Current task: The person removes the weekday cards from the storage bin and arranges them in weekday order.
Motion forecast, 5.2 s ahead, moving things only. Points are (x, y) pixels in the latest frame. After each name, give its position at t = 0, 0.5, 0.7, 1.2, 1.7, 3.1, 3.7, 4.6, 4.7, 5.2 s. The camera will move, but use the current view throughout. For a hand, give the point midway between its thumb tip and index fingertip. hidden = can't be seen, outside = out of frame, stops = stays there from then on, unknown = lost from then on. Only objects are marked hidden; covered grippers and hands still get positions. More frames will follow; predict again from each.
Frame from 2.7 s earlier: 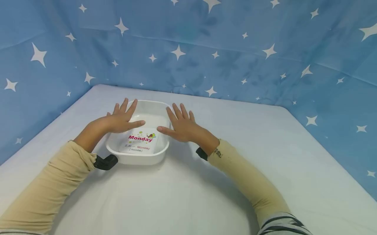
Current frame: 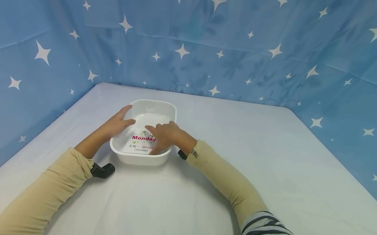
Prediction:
Monday card: (144, 140) (142, 137) (142, 135) (145, 129) (166, 113) (190, 122) (189, 126) stops
right hand: (149, 140) (148, 138) (148, 136) (152, 130) (174, 115) (196, 123) (196, 126) (196, 130) stops

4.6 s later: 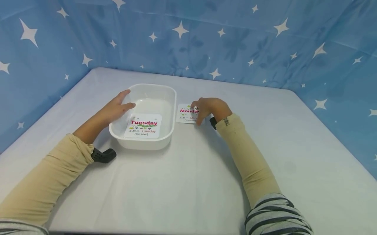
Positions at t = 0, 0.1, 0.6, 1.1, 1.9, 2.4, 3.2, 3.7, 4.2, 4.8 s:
Tuesday card: (144, 126) (144, 126) (144, 126) (144, 126) (144, 126) (144, 126) (143, 126) (141, 125) (142, 121) (148, 110)
right hand: (197, 116) (197, 116) (197, 116) (196, 118) (178, 94) (150, 100) (149, 125) (149, 128) (150, 122) (155, 109)

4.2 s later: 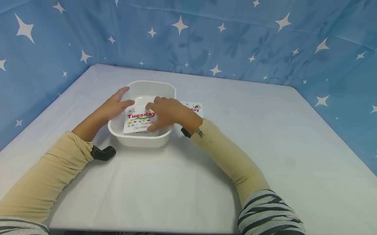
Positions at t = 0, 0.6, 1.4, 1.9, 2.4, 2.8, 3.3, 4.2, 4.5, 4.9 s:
Tuesday card: (141, 118) (147, 107) (161, 103) (184, 101) (214, 106) (221, 106) (221, 107) (216, 120) (215, 119) (219, 115)
right hand: (149, 119) (154, 107) (171, 102) (196, 104) (225, 107) (232, 106) (230, 108) (227, 113) (221, 119) (224, 118)

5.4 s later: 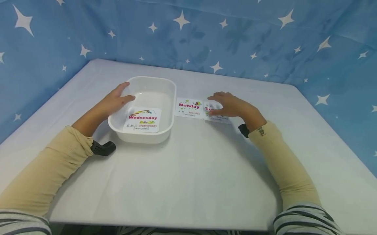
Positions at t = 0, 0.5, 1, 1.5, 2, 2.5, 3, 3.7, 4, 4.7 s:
Wednesday card: (143, 120) (143, 120) (143, 120) (143, 119) (142, 116) (142, 109) (159, 91) (178, 99) (198, 102) (222, 110)
right hand: (212, 106) (165, 95) (147, 116) (145, 119) (146, 118) (148, 109) (164, 95) (185, 102) (202, 104) (228, 114)

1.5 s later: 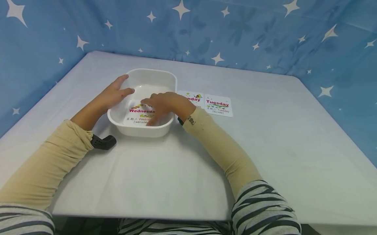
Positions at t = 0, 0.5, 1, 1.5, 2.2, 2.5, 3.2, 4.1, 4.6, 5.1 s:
Wednesday card: (143, 114) (141, 111) (141, 103) (158, 84) (179, 92) (199, 96) (224, 103) (248, 107) stops
right hand: (145, 113) (146, 112) (147, 103) (164, 88) (185, 96) (203, 97) (230, 107) (254, 112) stops

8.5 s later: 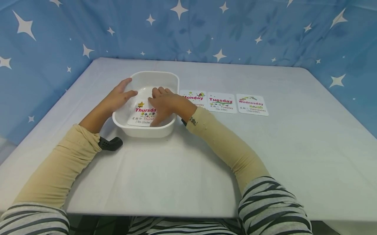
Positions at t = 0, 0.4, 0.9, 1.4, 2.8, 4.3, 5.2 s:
Thursday card: (148, 113) (146, 109) (153, 96) (164, 87) (193, 120) (191, 121) (190, 121)
right hand: (151, 113) (149, 110) (158, 97) (170, 90) (199, 121) (199, 124) (143, 93)

